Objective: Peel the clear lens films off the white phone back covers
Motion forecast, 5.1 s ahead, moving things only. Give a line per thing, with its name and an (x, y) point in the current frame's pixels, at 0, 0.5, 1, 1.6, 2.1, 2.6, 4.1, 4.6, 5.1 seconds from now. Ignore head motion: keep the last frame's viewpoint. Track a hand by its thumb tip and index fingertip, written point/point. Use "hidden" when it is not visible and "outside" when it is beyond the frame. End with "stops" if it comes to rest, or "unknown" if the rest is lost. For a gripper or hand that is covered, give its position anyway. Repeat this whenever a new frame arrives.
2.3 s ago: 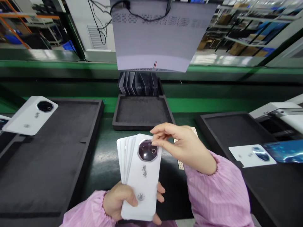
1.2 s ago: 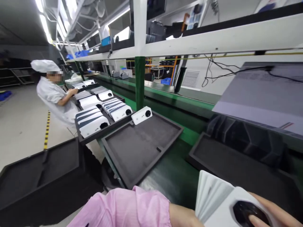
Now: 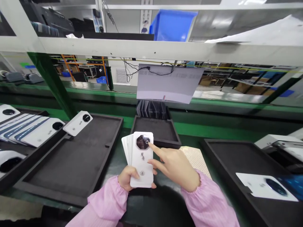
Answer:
stack of white phone back covers: (140, 160) (135, 168) (114, 211) (114, 211) (122, 220) (121, 220) (147, 180) (146, 157) (147, 152)
white phone back cover: (143, 160) (136, 167) (114, 211) (115, 211) (123, 219) (121, 219) (147, 180) (147, 157) (149, 153)
left hand: (138, 178)/(152, 164) (131, 180)/(145, 172) (112, 213)/(132, 193) (105, 225)/(127, 211) outside outside (136, 197)/(157, 189) (143, 171)/(157, 160) (145, 170)/(159, 158)
right hand: (150, 160)/(149, 144) (144, 163)/(144, 145) unknown

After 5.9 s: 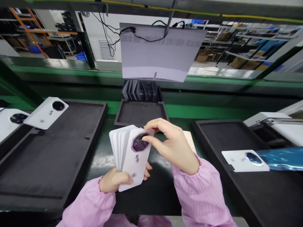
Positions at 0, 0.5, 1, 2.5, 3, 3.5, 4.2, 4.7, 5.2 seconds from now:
stack of white phone back covers: (129, 156) (130, 158) (133, 159) (132, 158) (129, 154) (144, 149) (132, 156) (133, 148) (139, 143)
white phone back cover: (136, 160) (134, 159) (136, 160) (138, 158) (136, 156) (138, 155) (142, 155) (143, 148) (147, 148)
clear lens film: (140, 143) (137, 140) (139, 138) (143, 137) hidden hidden hidden hidden hidden
left hand: (130, 184)/(148, 165) (127, 182)/(147, 167) (127, 180)/(149, 170) (132, 177)/(148, 161) (138, 173)/(146, 156) (146, 165)/(145, 144) (135, 169)/(145, 160) (106, 145)/(140, 147) (138, 162)/(137, 143)
right hand: (145, 136)/(145, 133) (148, 143)/(146, 150) (149, 136)/(151, 132) (144, 138)/(143, 130) (139, 144)/(139, 118) (131, 167)/(150, 127) (137, 142)/(146, 114) (143, 135)/(142, 127) (144, 140)/(143, 128)

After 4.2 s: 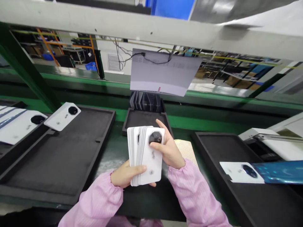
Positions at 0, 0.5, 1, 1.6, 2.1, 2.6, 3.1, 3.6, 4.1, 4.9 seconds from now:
stack of white phone back covers: (144, 156) (146, 149) (150, 146) (153, 160) (154, 153) (154, 152) (154, 147) (154, 144) (150, 146) (151, 147)
white phone back cover: (153, 156) (154, 150) (157, 151) (157, 165) (150, 157) (147, 153) (142, 145) (139, 141) (134, 139) (133, 140)
left hand: (147, 167)/(155, 161) (124, 146)/(151, 149) (149, 162)/(147, 147) (152, 176)/(155, 166) (154, 165)/(152, 160) (150, 163)/(155, 156) (144, 150)/(143, 139) (140, 146)/(141, 138) (137, 143)/(140, 138) (136, 146)/(140, 139)
right hand: (151, 144)/(156, 122) (154, 139)/(152, 133) (156, 143)/(154, 133) (175, 177)/(151, 129) (159, 151)/(152, 126) (160, 145)/(153, 126) (160, 142)/(157, 132) (162, 134)/(159, 132) (157, 144)/(152, 136) (159, 145)/(153, 137)

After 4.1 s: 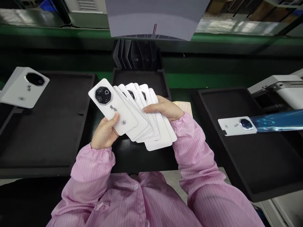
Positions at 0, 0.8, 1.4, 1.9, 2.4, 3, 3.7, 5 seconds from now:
stack of white phone back covers: (135, 114) (136, 115) (130, 119) (144, 132) (137, 140) (125, 140) (126, 142) (133, 141)
white phone back cover: (113, 108) (112, 110) (110, 115) (141, 135) (137, 144) (129, 143) (129, 144) (136, 143)
clear lens film: hidden hidden hidden hidden hidden (133, 128) (134, 126) (142, 126)
left hand: (119, 113)/(123, 107) (118, 117)/(123, 108) (118, 122)/(125, 116) (144, 142)/(134, 113) (128, 136)/(137, 125) (128, 147)/(138, 141) (119, 145)/(140, 146) (127, 141)/(145, 147)
right hand: (144, 111)/(137, 102) (146, 112)/(138, 103) (143, 129)/(136, 109) (136, 135)/(139, 118) (137, 131)/(141, 117) (137, 123)/(136, 120) (142, 130)/(139, 134) (149, 123)/(155, 114)

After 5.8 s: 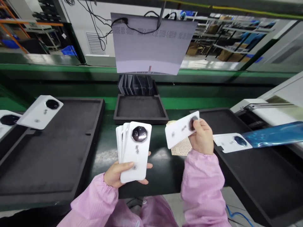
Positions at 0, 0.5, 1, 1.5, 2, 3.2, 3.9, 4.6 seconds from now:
stack of white phone back covers: (133, 152) (133, 152) (141, 155) (134, 150) (136, 150) (142, 156) (142, 157) (116, 144)
white phone back cover: (182, 130) (150, 155) (150, 155) (150, 155) (150, 155) hidden hidden hidden
white phone back cover: (136, 153) (137, 153) (146, 159) (136, 152) (138, 152) (145, 158) (146, 158) (145, 156)
clear lens film: (140, 134) (140, 135) (153, 145) (154, 167) (160, 145) (152, 140) (152, 141) (147, 142)
left hand: (134, 164)/(141, 147) (136, 163)/(143, 147) (144, 169)/(150, 157) (135, 161)/(145, 151) (136, 161)/(143, 146) (144, 168)/(151, 158) (145, 170)/(151, 158) (123, 154)/(124, 136)
right hand: (192, 120)/(189, 120) (152, 132)/(151, 127) (155, 139)/(158, 140) (159, 168)/(165, 155) (166, 139)/(173, 132) (157, 138)/(162, 128) (151, 140)/(151, 133) (146, 140)/(146, 135)

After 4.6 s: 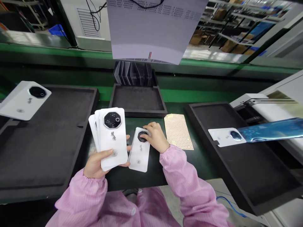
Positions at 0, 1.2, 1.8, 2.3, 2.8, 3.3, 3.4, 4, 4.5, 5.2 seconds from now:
stack of white phone back covers: (109, 138) (127, 145) (126, 146) (121, 143) (121, 145) (124, 141) (129, 142) (135, 151) (126, 145) (133, 149)
clear lens film: (112, 120) (132, 130) (129, 131) (122, 129) (123, 129) (129, 124) (138, 127) (147, 140) (158, 146) (155, 131)
left hand: (116, 150)/(118, 130) (134, 153)/(135, 140) (132, 152)/(134, 141) (127, 151)/(125, 138) (128, 151)/(127, 138) (130, 153)/(134, 138) (133, 157)/(139, 142) (139, 165)/(144, 152) (129, 158)/(136, 141) (132, 163)/(143, 152)
right hand: (141, 134)/(142, 128) (145, 134)/(144, 130) (149, 135)/(150, 137) (144, 130)/(146, 129) (144, 132)/(145, 130) (152, 122)/(150, 119) (150, 124)/(150, 120) (148, 134)/(151, 133) (153, 143)/(163, 135) (163, 126)/(168, 122)

